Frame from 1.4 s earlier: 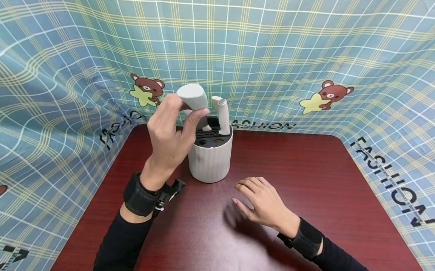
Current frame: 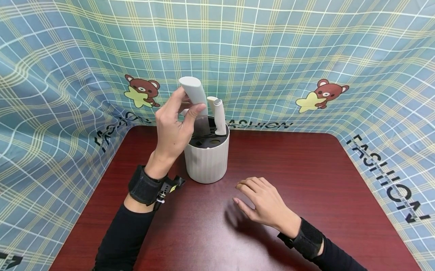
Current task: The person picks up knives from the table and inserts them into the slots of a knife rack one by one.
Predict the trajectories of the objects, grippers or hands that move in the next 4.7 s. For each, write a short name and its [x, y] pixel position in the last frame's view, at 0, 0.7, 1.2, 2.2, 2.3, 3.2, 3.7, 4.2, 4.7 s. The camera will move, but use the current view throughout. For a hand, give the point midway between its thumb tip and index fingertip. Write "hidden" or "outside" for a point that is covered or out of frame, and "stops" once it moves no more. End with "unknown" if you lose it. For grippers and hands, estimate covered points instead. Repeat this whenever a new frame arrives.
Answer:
knife with pale blue handle: [196, 96] [198, 95] [202, 101] [203, 109] [203, 110] [205, 118] [202, 120] [199, 122] [199, 123]
left hand: [200, 97] [200, 94] [204, 100] [205, 108] [206, 108] [207, 118] [204, 121] [200, 125] [195, 129]

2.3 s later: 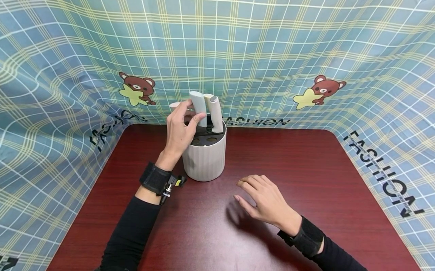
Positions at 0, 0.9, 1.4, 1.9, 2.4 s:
knife with pale blue handle: [199, 108] [201, 116] [198, 118] [195, 120] [195, 121]
left hand: [202, 106] [203, 116] [200, 119] [196, 123] [191, 127]

